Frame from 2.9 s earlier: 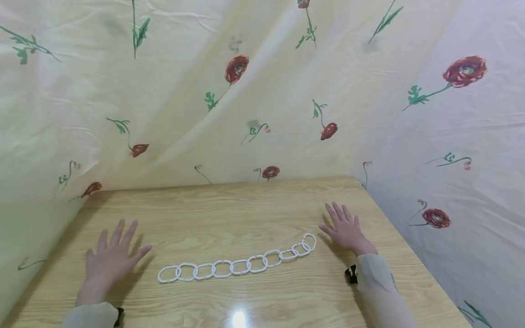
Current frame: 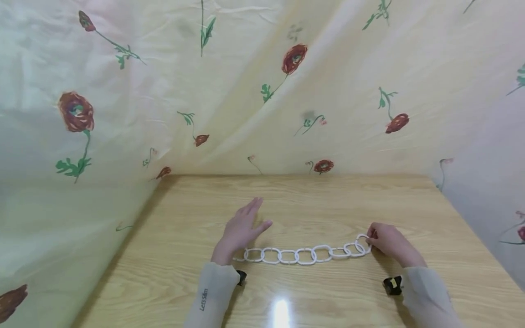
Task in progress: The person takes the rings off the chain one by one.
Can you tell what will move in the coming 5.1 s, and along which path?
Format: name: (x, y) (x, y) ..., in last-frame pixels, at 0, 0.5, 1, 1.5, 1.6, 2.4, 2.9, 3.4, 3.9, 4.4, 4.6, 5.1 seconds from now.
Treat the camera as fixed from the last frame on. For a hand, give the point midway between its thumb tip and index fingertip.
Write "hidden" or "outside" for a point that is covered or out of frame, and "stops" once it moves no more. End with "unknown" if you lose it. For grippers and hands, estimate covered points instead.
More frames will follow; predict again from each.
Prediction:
white plastic ring chain: (295, 256) (290, 257) (289, 257) (290, 258) (290, 258) (288, 257) (286, 257) stops
white plastic ring: (363, 243) (363, 244) (361, 239) (357, 230) (356, 230) (348, 223) (326, 219) (305, 219) (296, 219) (293, 218) stops
white plastic ring: (354, 250) (354, 250) (348, 246) (347, 243) (347, 242) (342, 235) (322, 232) (302, 232) (294, 232) stops
left hand: (275, 210) (283, 211) (286, 213) (289, 213) (290, 213) (297, 216) (305, 221) (306, 224) (306, 227) (310, 230) (310, 230) (310, 237)
right hand: (377, 240) (377, 241) (374, 236) (370, 228) (370, 227) (360, 219) (337, 214) (317, 214) (308, 214) stops

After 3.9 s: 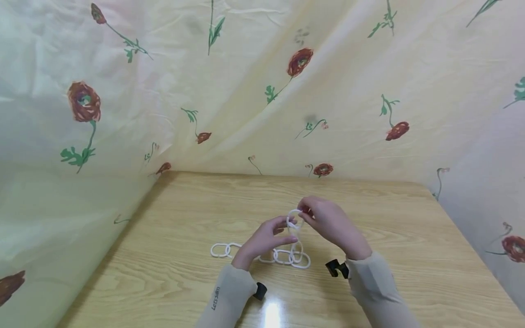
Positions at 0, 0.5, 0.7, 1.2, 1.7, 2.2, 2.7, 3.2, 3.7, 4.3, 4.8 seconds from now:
white plastic ring: (295, 220) (293, 218) (292, 217) (295, 215) (304, 214) (308, 216) (307, 220) (305, 222) (303, 224) (301, 228) (298, 232)
left hand: (305, 228) (308, 230) (308, 231) (308, 238) (304, 235) (298, 229) (295, 227) (293, 227) (290, 228) (290, 231) (291, 233)
right hand: (307, 215) (306, 212) (305, 211) (308, 211) (319, 210) (323, 213) (321, 218) (319, 220) (317, 222) (314, 223) (311, 225)

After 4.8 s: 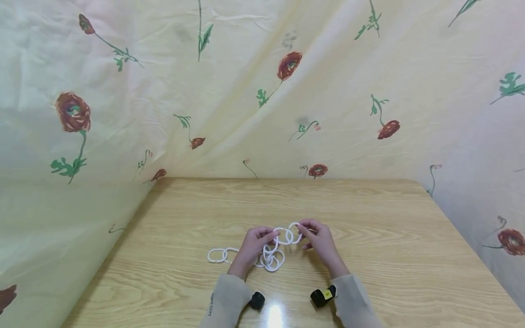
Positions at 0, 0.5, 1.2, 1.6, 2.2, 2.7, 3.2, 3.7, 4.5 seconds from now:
white plastic ring: (294, 233) (292, 235) (292, 235) (292, 236) (293, 235) (301, 231) (316, 222) (328, 218) (338, 220)
right hand: (306, 226) (304, 228) (303, 229) (303, 229) (306, 228) (315, 225) (330, 216) (341, 213) (354, 218)

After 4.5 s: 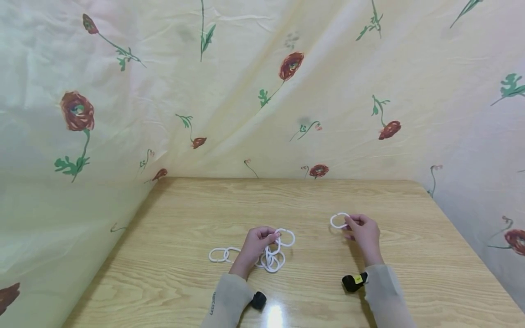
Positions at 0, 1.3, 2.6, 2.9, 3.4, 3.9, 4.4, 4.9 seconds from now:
right hand: (355, 218) (355, 228) (343, 224) (320, 229) (304, 235) (299, 237) (298, 236) (299, 233)

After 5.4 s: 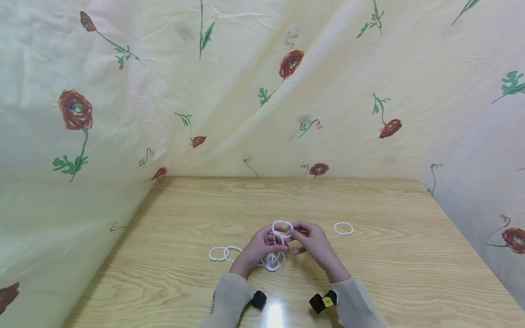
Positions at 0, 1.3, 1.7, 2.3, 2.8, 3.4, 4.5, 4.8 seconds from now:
white plastic ring: (282, 229) (294, 222) (295, 222) (293, 224) (292, 227) (292, 229) (290, 233) (290, 235)
left hand: (296, 240) (288, 231) (286, 229) (282, 227) (282, 229) (283, 230) stops
right hand: (297, 230) (308, 223) (308, 224) (307, 224) (307, 224) (306, 225) (303, 227) (303, 228)

